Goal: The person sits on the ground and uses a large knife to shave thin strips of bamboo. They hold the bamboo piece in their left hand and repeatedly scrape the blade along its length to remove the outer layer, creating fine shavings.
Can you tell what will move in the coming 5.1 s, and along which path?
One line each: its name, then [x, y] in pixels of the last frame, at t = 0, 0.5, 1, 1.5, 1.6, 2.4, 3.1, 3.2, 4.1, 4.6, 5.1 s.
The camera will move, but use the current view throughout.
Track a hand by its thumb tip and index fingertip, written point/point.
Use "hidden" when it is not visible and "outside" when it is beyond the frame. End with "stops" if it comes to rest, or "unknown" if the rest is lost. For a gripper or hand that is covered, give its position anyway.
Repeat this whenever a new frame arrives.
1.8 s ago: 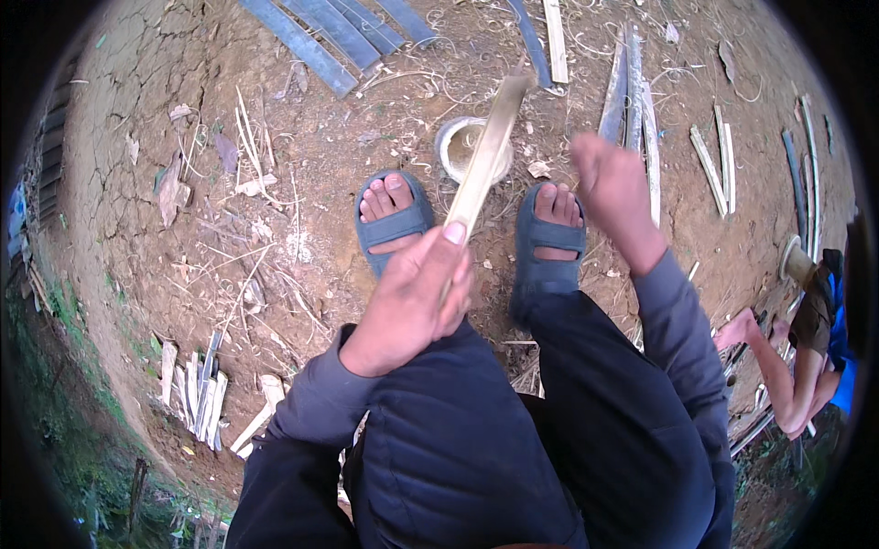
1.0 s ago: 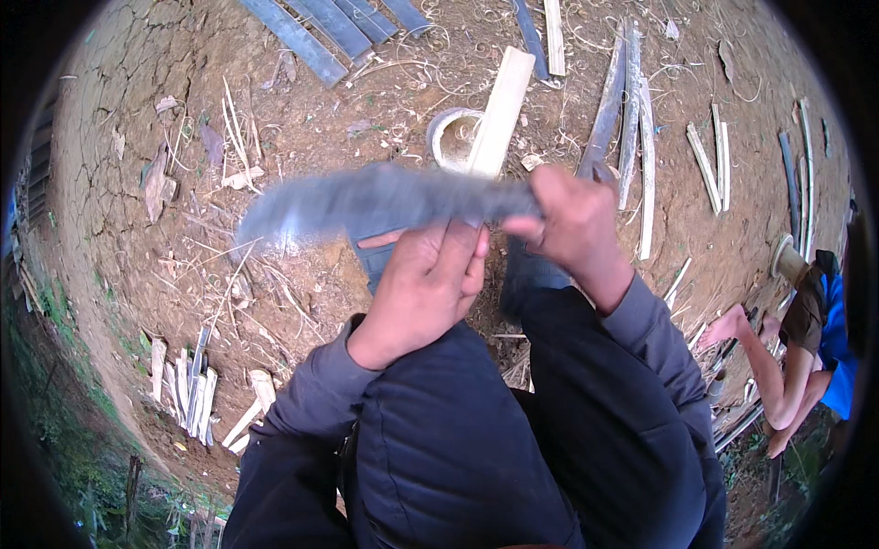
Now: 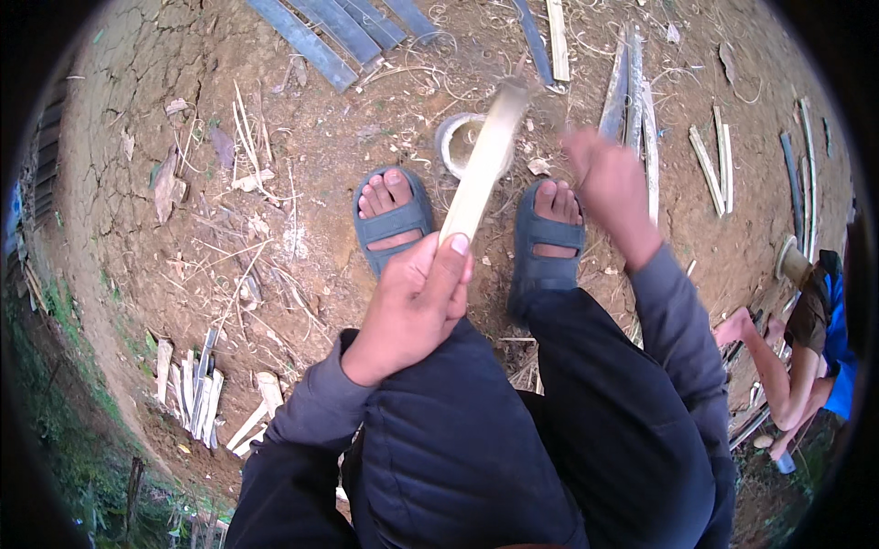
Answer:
large dark machete: [529, 99] [575, 66] [518, 93] [582, 80] [580, 78] [439, 164] [461, 110] [429, 208] [506, 130] [683, 103] [706, 131]
pale bamboo strip: [481, 172] [487, 149] [406, 154] [467, 164] [478, 171] [517, 141] [504, 158] [504, 153] [504, 138] [530, 184] [514, 165]
left hand: [465, 235]/[470, 276] [464, 197]/[492, 236] [433, 174]/[459, 160] [436, 191]/[398, 154] [440, 190]/[416, 145] [483, 217]/[476, 235] [474, 219]/[471, 247] [470, 231]/[466, 258] [463, 208]/[473, 240] [465, 227]/[462, 250] [320, 206]/[348, 211]
right hand: [551, 166]/[582, 162] [579, 129]/[562, 181] [504, 214]/[513, 212] [583, 166]/[581, 156] [595, 165]/[593, 152] [505, 196]/[548, 191] [517, 187]/[554, 185] [519, 205]/[554, 194] [554, 191]/[577, 197] [573, 165]/[570, 174] [590, 157]/[588, 170]

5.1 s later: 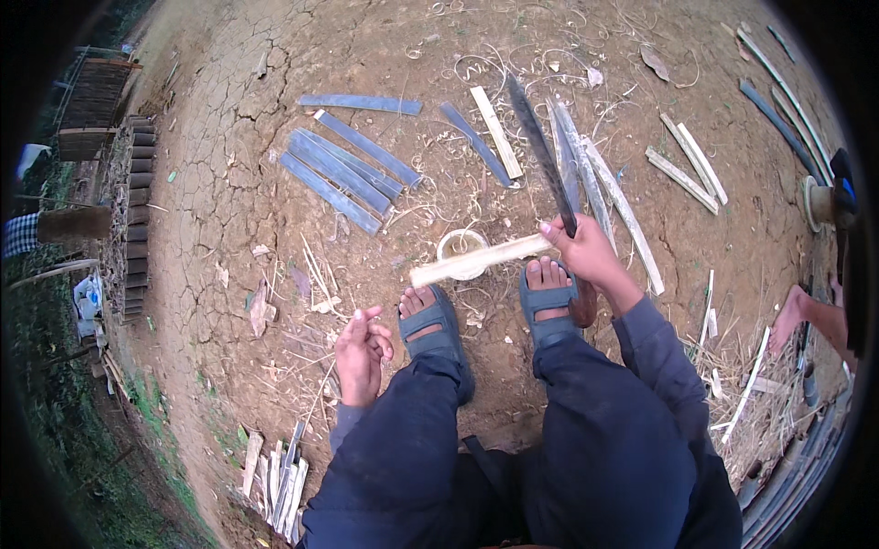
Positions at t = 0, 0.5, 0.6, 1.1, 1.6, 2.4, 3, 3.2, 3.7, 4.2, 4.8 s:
large dark machete: [547, 165] [600, 158] [619, 174] [638, 253] [638, 253] [638, 253] [638, 253] [638, 253] [638, 253] [638, 253] [610, 245]
pale bamboo strip: [483, 258] [498, 124] stops
bamboo strip with dark skin: [683, 181] [683, 181] [683, 181] [683, 181] [677, 172] [635, 186] [605, 192] [554, 180] [531, 198] [529, 212] [497, 197]
narrow pale bamboo strip: [685, 176] [685, 176] [685, 176] [685, 176] [680, 172] [667, 217] stops
left hand: [365, 317]/[386, 319] [417, 303]/[423, 305] [454, 288]/[455, 289] [523, 287]/[516, 286] [513, 296]/[506, 294] [504, 305]/[496, 301] [498, 313]/[489, 307] [481, 318]/[473, 311] [409, 374]/[401, 369] [388, 351]/[380, 343] [490, 226]/[511, 236]
right hand: [542, 227]/[550, 238] [564, 184]/[562, 206] [589, 206]/[590, 226] [646, 254]/[657, 256] [685, 210]/[691, 197] [616, 212]/[632, 207] [594, 223]/[596, 209] [549, 224]/[551, 206] [524, 243]/[523, 223] [524, 263]/[520, 241] [614, 275]/[630, 257]

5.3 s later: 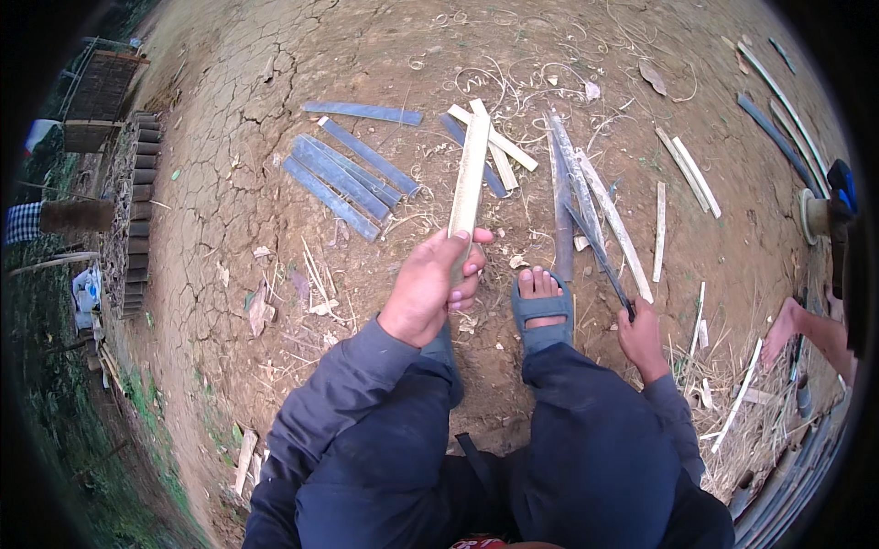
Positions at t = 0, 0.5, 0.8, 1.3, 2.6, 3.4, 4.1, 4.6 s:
large dark machete: [604, 264] [443, 207] [426, 259] [574, 128] [445, 247] [436, 258] [454, 220] [561, 145]
bamboo strip with dark skin: [467, 192] [490, 182] [508, 202] [492, 224] [508, 224] [503, 221] [496, 212] [493, 200]
left hand: [463, 233]/[488, 239] [483, 243]/[499, 265] [484, 273]/[485, 312] [474, 262]/[494, 280] [488, 283]/[485, 295] [484, 281]/[487, 303] [475, 273]/[480, 291] [465, 272]/[474, 288]
right hand: [623, 311]/[631, 305] [515, 271]/[534, 250] [504, 295]/[539, 273] [596, 220]/[594, 238] [527, 261]/[556, 258] [518, 274]/[545, 271] [518, 270]/[546, 274] [579, 205]/[580, 229]

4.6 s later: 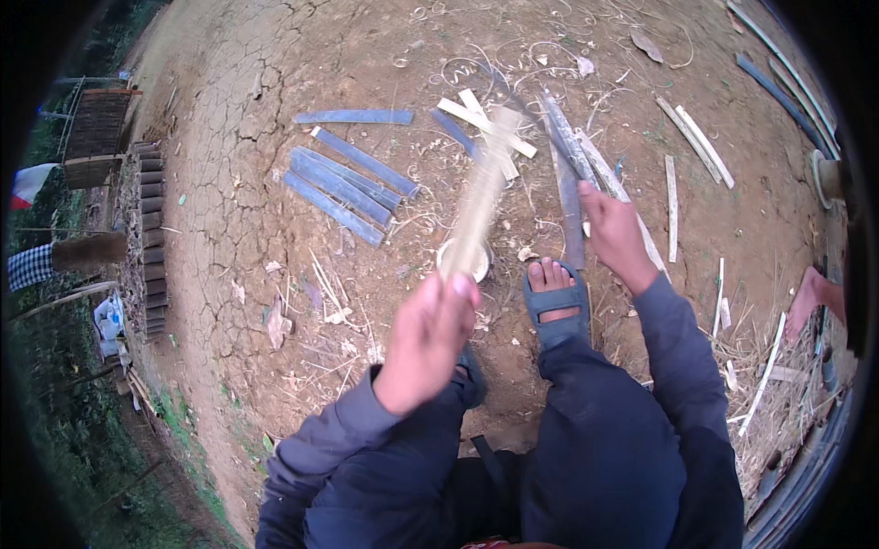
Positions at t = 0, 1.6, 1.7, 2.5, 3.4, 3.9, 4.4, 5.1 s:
large dark machete: [549, 130] [425, 266] [424, 265] [431, 285] [423, 249] [438, 198] [525, 132] [425, 267]
bamboo strip with dark skin: [479, 199] [472, 223] [472, 227] [477, 237] [466, 206] [467, 228] [472, 225] [473, 234]
right hand: [578, 192]/[582, 216] [508, 286]/[525, 275] [509, 284]/[525, 273] [520, 263]/[524, 257] [493, 285]/[534, 273] [508, 243]/[545, 242] [565, 187]/[580, 217] [503, 261]/[537, 264]

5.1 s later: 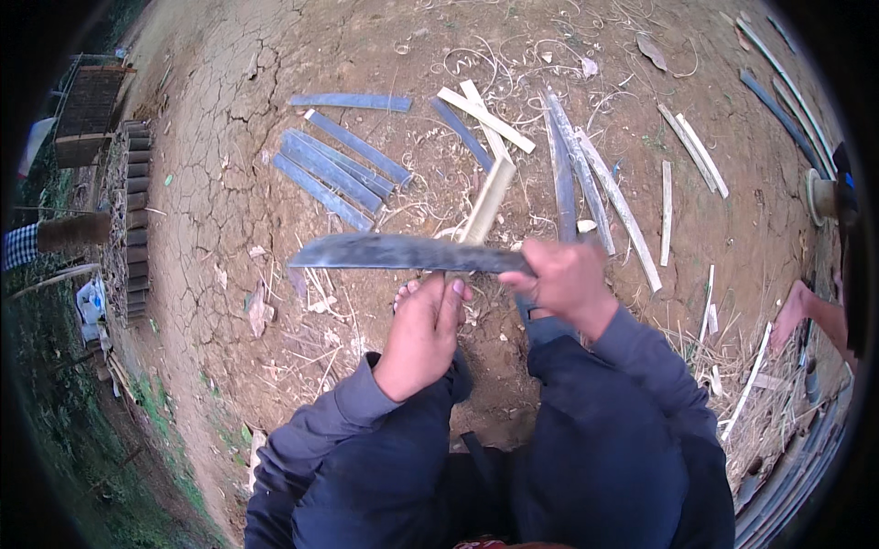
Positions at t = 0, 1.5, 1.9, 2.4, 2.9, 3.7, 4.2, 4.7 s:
large dark machete: [426, 255] [401, 299] [569, 91] [404, 264] [438, 187] [399, 286] [568, 95] [396, 274]
bamboo strip with dark skin: [479, 224] [492, 213] [502, 217] [494, 212] [486, 221] [496, 219] [483, 215] [484, 205]
left hand: [455, 280]/[459, 295] [458, 252]/[472, 278] [466, 256]/[482, 277] [467, 270]/[488, 293] [465, 265]/[487, 292] [467, 278]/[481, 315] [448, 273]/[468, 306] [465, 269]/[482, 294]
right hand: [508, 254]/[540, 259] [484, 312]/[523, 284] [592, 171]/[587, 211] [490, 300]/[529, 278] [516, 245]/[542, 245] [494, 312]/[527, 287] [591, 177]/[592, 209] [483, 303]/[525, 285]

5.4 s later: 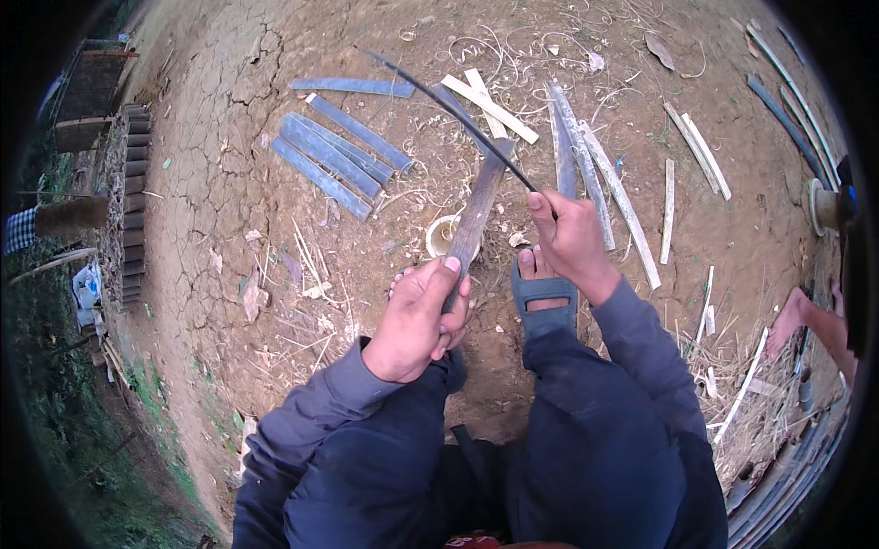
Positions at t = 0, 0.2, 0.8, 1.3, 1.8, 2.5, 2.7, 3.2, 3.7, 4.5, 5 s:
large dark machete: [467, 126] [404, 243] [490, 131] [502, 116] [494, 156] [398, 249] [414, 187] [493, 167] [427, 174] [398, 220] [593, 87]
bamboo strip with dark skin: [475, 217] [476, 212] [415, 178] [442, 196] [468, 207] [472, 210] [467, 211] [471, 170] [452, 207] [465, 196] [469, 206]
left hand: [450, 259]/[464, 290] [440, 258]/[456, 290] [430, 216]/[459, 208] [405, 221]/[357, 168] [465, 243]/[468, 263] [451, 264]/[438, 276] [449, 267]/[436, 279] [451, 235]/[466, 244] [428, 225]/[454, 256] [438, 241]/[455, 267] [443, 238]/[465, 262]
right hand: [525, 201]/[544, 221] [498, 244]/[529, 245] [490, 240]/[513, 272] [535, 228]/[541, 223] [531, 209]/[549, 203] [472, 272]/[508, 267] [485, 241]/[520, 249] [524, 210]/[538, 248] [503, 240]/[520, 252] [480, 265]/[514, 254] [613, 180]/[600, 212]

